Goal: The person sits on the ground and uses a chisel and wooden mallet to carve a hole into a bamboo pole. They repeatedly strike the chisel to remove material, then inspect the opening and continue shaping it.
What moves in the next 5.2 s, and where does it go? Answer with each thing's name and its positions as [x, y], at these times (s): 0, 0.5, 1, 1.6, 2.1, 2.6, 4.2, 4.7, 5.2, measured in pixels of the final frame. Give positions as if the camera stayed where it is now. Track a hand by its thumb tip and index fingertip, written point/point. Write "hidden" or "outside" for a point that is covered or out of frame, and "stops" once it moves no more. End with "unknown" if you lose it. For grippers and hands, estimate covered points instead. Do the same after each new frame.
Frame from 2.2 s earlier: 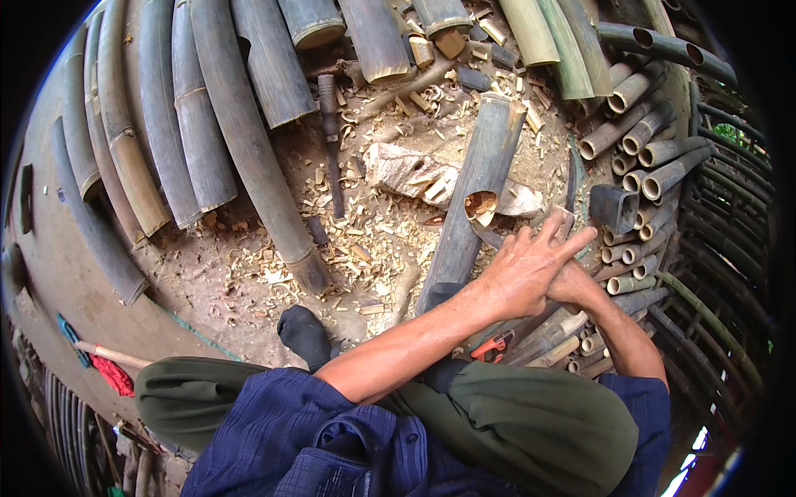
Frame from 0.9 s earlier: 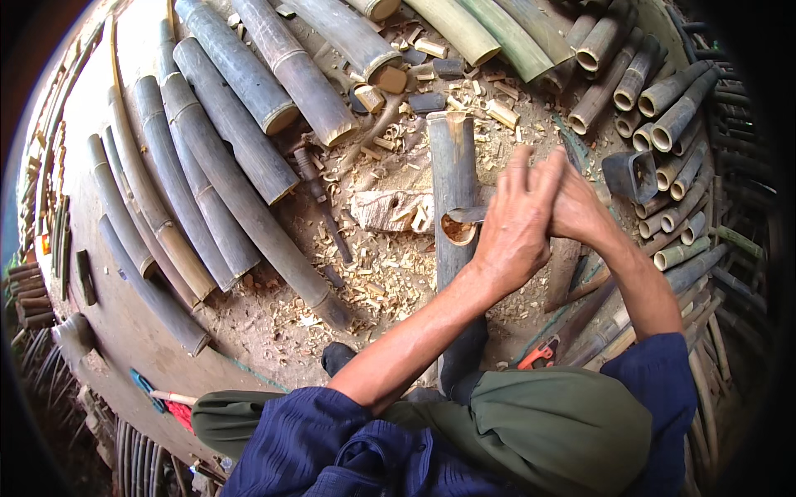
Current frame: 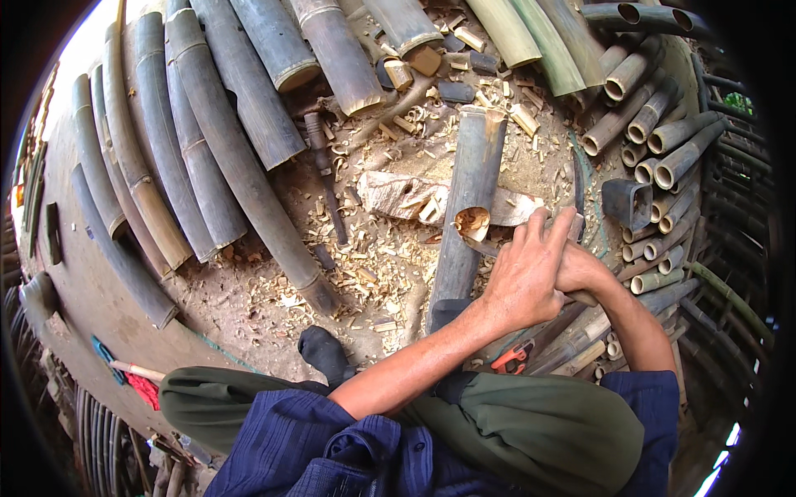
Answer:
curved knife with black-wrapped wooden handle: [490, 250] [445, 312] [410, 257] [422, 277] [462, 281] hidden [520, 208] [527, 269] [504, 276]
left hand: [547, 287]/[567, 207] [413, 355]/[402, 312] [362, 294]/[359, 273] [404, 317]/[393, 293] [431, 339]/[415, 320] [536, 260]/[583, 218] [453, 183]/[416, 158] [456, 264]/[416, 244] [470, 246]/[449, 239]
right hand: [523, 289]/[510, 257] [484, 277]/[457, 286] [451, 241]/[419, 254] [446, 245]/[429, 260] [465, 264]/[440, 264] [517, 240]/[519, 218] [525, 209]/[519, 201] [527, 263]/[517, 255] [500, 269]/[488, 273]

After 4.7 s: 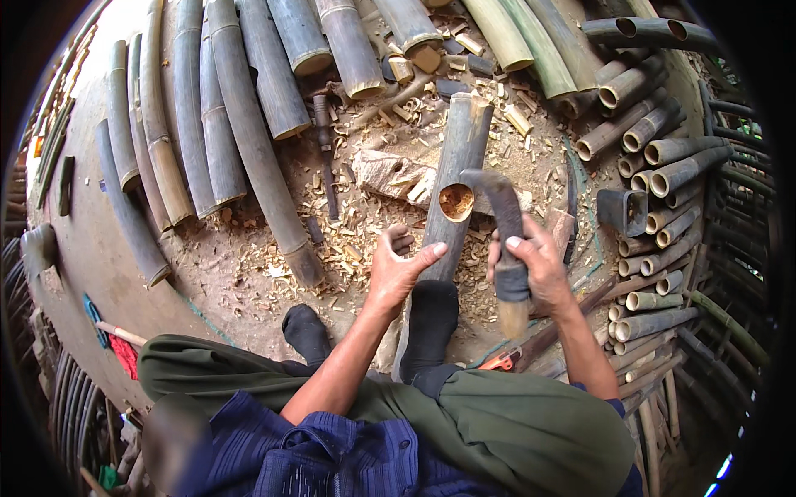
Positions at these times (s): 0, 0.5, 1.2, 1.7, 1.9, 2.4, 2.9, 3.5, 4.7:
curved knife with black-wrapped wooden handle: [510, 246] [488, 258] [478, 258] [485, 277] [492, 273] [502, 263] [550, 221] [536, 205] [476, 315]
dark metal chisel: [326, 154] [326, 154] [326, 154] [326, 154] [326, 154] [326, 154] [326, 154] [326, 154] [344, 173]
thick wooden club mallet: [557, 239] [557, 239] [557, 239] [557, 239] [557, 239] [557, 239] [557, 239] [557, 239] [569, 253]
left hand: [440, 241]/[406, 227] [456, 227]/[439, 227] [458, 210]/[438, 222] [465, 223]/[436, 214] [471, 221]/[438, 219] [480, 212]/[428, 215] [450, 160]/[407, 157] [477, 180]/[417, 161] [355, 108]/[365, 106]
right hand: [509, 239]/[500, 233] [483, 248]/[472, 254] [475, 240]/[469, 241] [487, 266]/[477, 259] [491, 261]/[483, 253] [499, 251]/[494, 239] [550, 206]/[531, 177] [523, 190]/[518, 173] [561, 265]/[574, 246]

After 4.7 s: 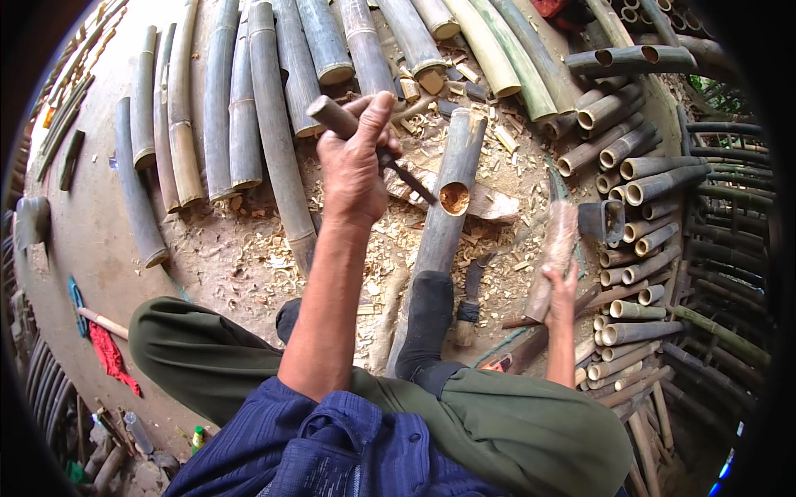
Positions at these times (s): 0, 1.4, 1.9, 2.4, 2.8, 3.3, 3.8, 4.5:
dark metal chisel: [373, 150] hidden [409, 192] [421, 198] [403, 193] [423, 190] [442, 187] [422, 159]
thick wooden club mallet: [553, 258] [399, 144] [414, 122] [421, 134] [400, 128] [382, 167] [444, 148] [457, 83]
left hand: [387, 102]/[390, 106] [432, 154]/[420, 133] [435, 167]/[435, 155] [448, 182]/[456, 185] [430, 177]/[439, 173] [429, 197]/[426, 169] [473, 174]/[477, 172] [416, 113]/[424, 128]
right hand: [547, 268]/[557, 254] [443, 165]/[349, 95] [477, 194]/[424, 74] [475, 199]/[439, 83] [457, 202]/[399, 68] [457, 215]/[381, 123] [498, 198]/[445, 97] [512, 180]/[498, 40]

